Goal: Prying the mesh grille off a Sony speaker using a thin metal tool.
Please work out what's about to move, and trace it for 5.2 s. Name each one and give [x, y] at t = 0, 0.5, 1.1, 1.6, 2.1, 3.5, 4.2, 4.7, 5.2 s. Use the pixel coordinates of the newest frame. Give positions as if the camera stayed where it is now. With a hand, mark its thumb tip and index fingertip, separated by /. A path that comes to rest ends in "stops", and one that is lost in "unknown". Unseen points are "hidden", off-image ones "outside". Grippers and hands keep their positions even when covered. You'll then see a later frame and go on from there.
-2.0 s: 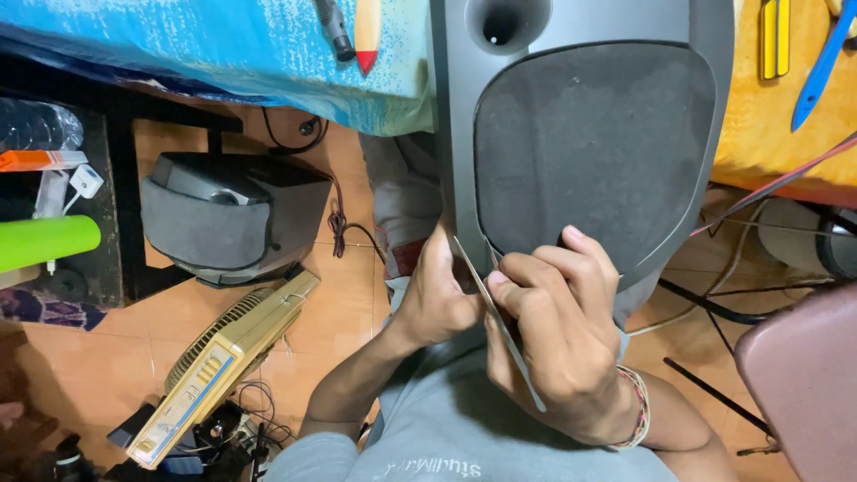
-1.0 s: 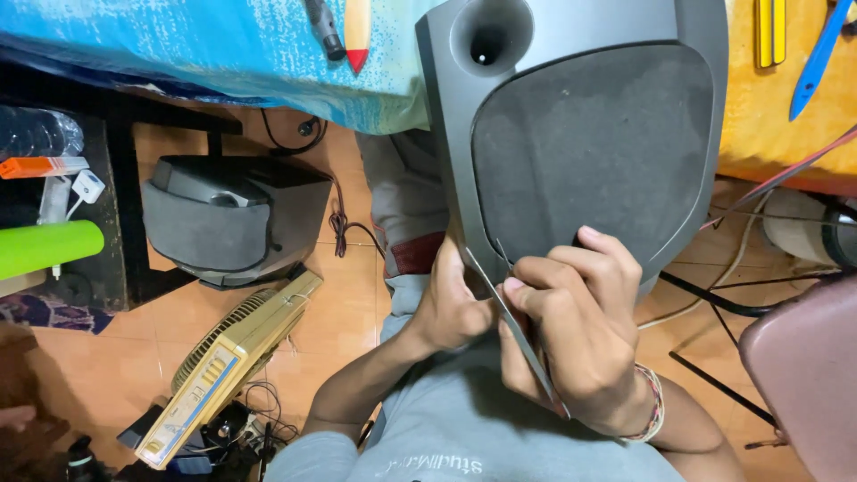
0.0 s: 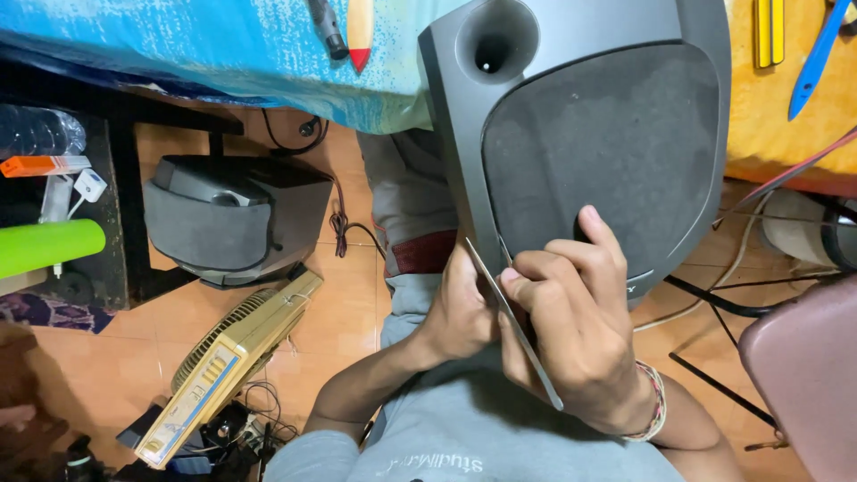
gray Sony speaker with mesh grille: [583, 137] [593, 145] [593, 146] [587, 141] [590, 139] [589, 143] [599, 150] stops
metal tweezers: [516, 321] [529, 290] [524, 313] [547, 350] [560, 347] [532, 306] [535, 292] [545, 296] [543, 292]
left hand: [530, 292]/[506, 231] [545, 296]/[519, 250] [534, 286]/[511, 244] [536, 289]/[507, 214] [535, 283]/[505, 223] [469, 202]/[488, 158] [499, 238]/[518, 203] [496, 239]/[517, 193] [511, 251]/[519, 194]
right hand: [520, 289]/[519, 291] [531, 254]/[531, 262] [521, 278]/[525, 288] [536, 315]/[539, 319] [541, 307]/[543, 301] [513, 261]/[527, 279] [524, 238]/[535, 262] [539, 244]/[547, 265] [539, 239]/[543, 261]

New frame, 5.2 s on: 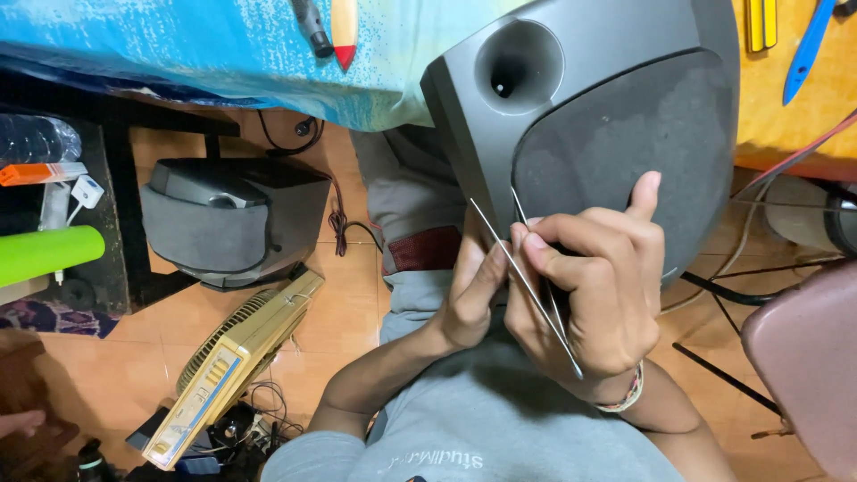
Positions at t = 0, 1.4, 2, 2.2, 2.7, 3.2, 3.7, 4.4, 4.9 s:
gray Sony speaker with mesh grille: [592, 142] [582, 140] [585, 138] [586, 139] [598, 139] [592, 133] [585, 126] stops
metal tweezers: [532, 285] [555, 285] [547, 319] [544, 322] [549, 289] [573, 333] [556, 345] [585, 346] [564, 343]
left hand: [502, 244]/[510, 186] [472, 203]/[503, 171] [472, 200]/[507, 187] [473, 200]/[505, 178] [483, 220]/[520, 195] [471, 203]/[508, 201] [448, 187]/[509, 156] [451, 191]/[499, 171] [454, 199]/[498, 194]
right hand: [526, 231]/[530, 253] [555, 238]/[556, 224] [535, 262]/[544, 275] [531, 268]/[546, 280] [540, 224]/[556, 250] [559, 273]/[568, 291] [543, 282]/[557, 302] [564, 286]/[567, 302] [551, 280]/[560, 300]

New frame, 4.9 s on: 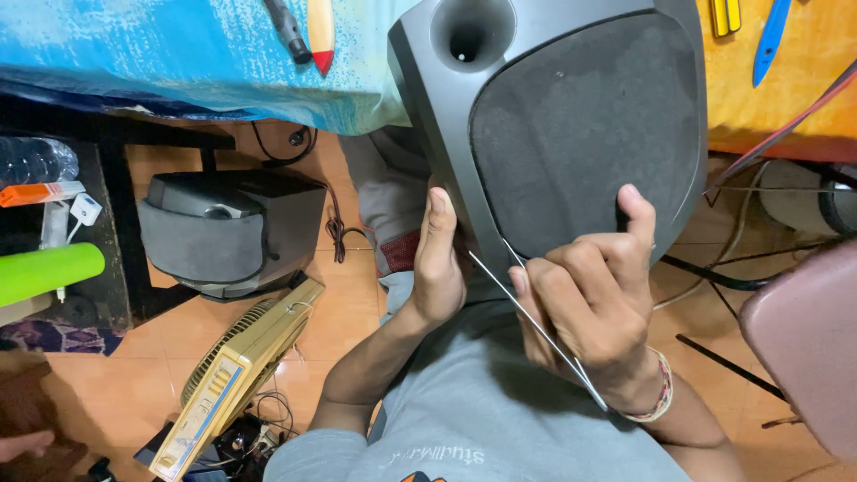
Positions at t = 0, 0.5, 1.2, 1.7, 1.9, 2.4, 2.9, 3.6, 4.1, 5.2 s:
gray Sony speaker with mesh grille: [557, 120] [559, 124] [561, 128] [559, 130] [554, 127] [526, 118] [517, 118] [512, 119] [511, 120] [521, 126]
metal tweezers: [541, 328] [554, 322] [539, 306] [538, 302] [526, 293] [540, 293] [526, 292] [485, 285] [506, 288] [505, 296]
left hand: [435, 196]/[478, 188] [453, 203]/[461, 233] [458, 210]/[480, 176] [429, 185]/[499, 170] [440, 157]/[495, 143] [439, 196]/[469, 170] [432, 206]/[463, 182] [383, 187]/[446, 150] [402, 195]/[447, 153] [393, 211]/[462, 169]
right hand: [524, 266]/[537, 287] [536, 260]/[548, 278] [527, 245]/[540, 264] [527, 243]/[538, 264] [512, 235]/[525, 261] [516, 236]/[534, 252] [493, 232]/[518, 249] [460, 221]/[483, 242] [480, 225]/[503, 243] [479, 236]/[498, 249]

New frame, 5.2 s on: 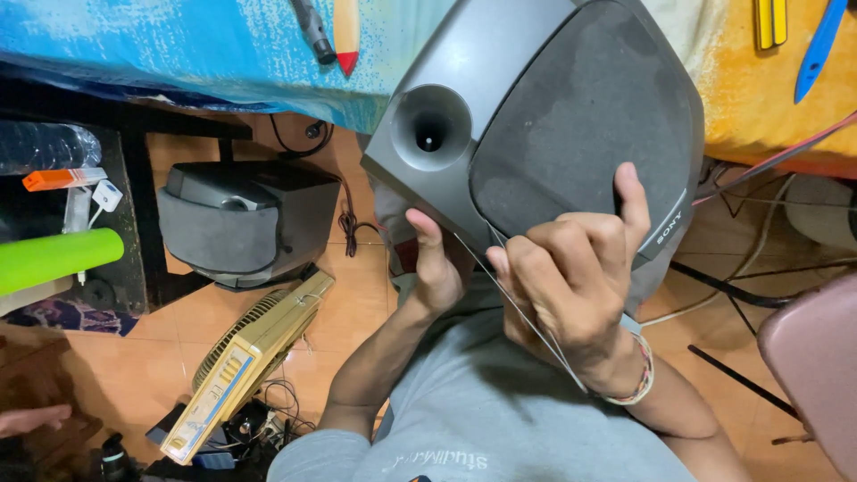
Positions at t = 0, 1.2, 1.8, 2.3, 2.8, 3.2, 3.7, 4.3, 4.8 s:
gray Sony speaker with mesh grille: [544, 131] [555, 136] [559, 134] [561, 132] [560, 135] [570, 135] [572, 136] [577, 137] [581, 137]
metal tweezers: [522, 311] [542, 320] [536, 319] [532, 318] [517, 316] [546, 332] [566, 341] [545, 321] [570, 335]
left hand: [409, 214]/[481, 173] [430, 226]/[499, 184] [440, 237]/[495, 190] [447, 235]/[488, 187] [392, 196]/[449, 155] [406, 227]/[462, 175] [402, 219]/[458, 168] [417, 233]/[469, 187] [418, 232]/[474, 194]
right hand: [499, 249]/[517, 261] [521, 255]/[530, 274] [510, 239]/[528, 256] [504, 242]/[521, 252] [504, 248]/[531, 287] [526, 258]/[549, 297] [536, 271]/[569, 306] [526, 246]/[559, 285] [550, 257]/[575, 297]

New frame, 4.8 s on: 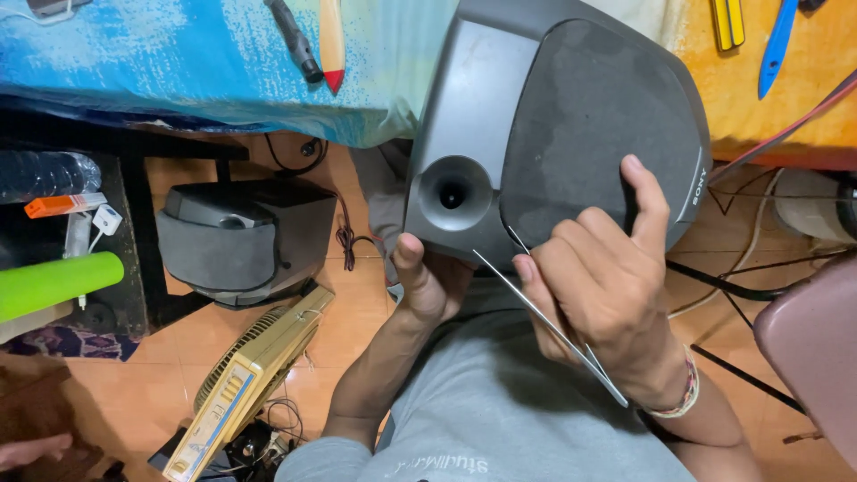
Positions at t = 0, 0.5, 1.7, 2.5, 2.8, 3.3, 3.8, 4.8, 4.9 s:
gray Sony speaker with mesh grille: [558, 139] [567, 146] [564, 153] [558, 158] stops
metal tweezers: [552, 324] [521, 311] [547, 329] [548, 312] [545, 325] [554, 298] [551, 316] [547, 310] [548, 304]
left hand: [407, 236]/[461, 199] [424, 262]/[473, 209] [443, 232]/[468, 180] [462, 259]/[460, 180] [452, 252]/[463, 185] [467, 269]/[461, 186] [459, 259]/[468, 188] [467, 271]/[465, 188] [473, 274]/[467, 190]
right hand: [528, 250]/[555, 288] [516, 237]/[539, 287] [525, 257]/[560, 301] [537, 239]/[553, 278] [534, 258]/[552, 297] [548, 228]/[564, 271] [539, 251]/[559, 287] [543, 245]/[559, 278] [544, 236]/[563, 275]

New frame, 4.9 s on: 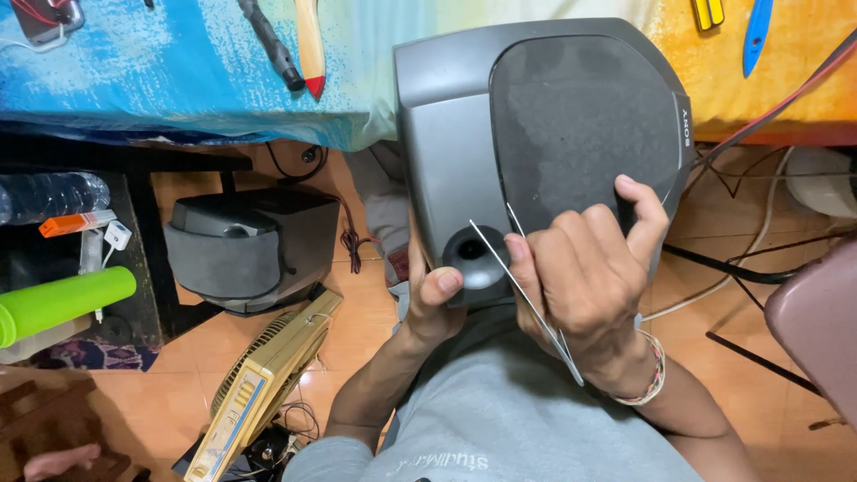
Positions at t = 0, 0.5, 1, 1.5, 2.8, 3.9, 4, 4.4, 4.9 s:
metal tweezers: [530, 301] [543, 323] [541, 312] [528, 310] [550, 318] [529, 310] [521, 301] [531, 308] [514, 302]
left hand: [460, 274]/[453, 191] [452, 268]/[452, 191] [446, 264]/[469, 215] [452, 274]/[451, 192] [452, 274]/[446, 191] [458, 274]/[449, 189] [447, 267]/[447, 188] [456, 273]/[449, 185] [455, 267]/[494, 241]
right hand: [522, 234]/[545, 272] [527, 253]/[552, 290] [526, 248]/[547, 276] [510, 241]/[546, 284] [532, 250]/[556, 286] [511, 237]/[538, 277] [497, 241]/[526, 246] [498, 278]/[513, 260] [484, 264]/[495, 250]

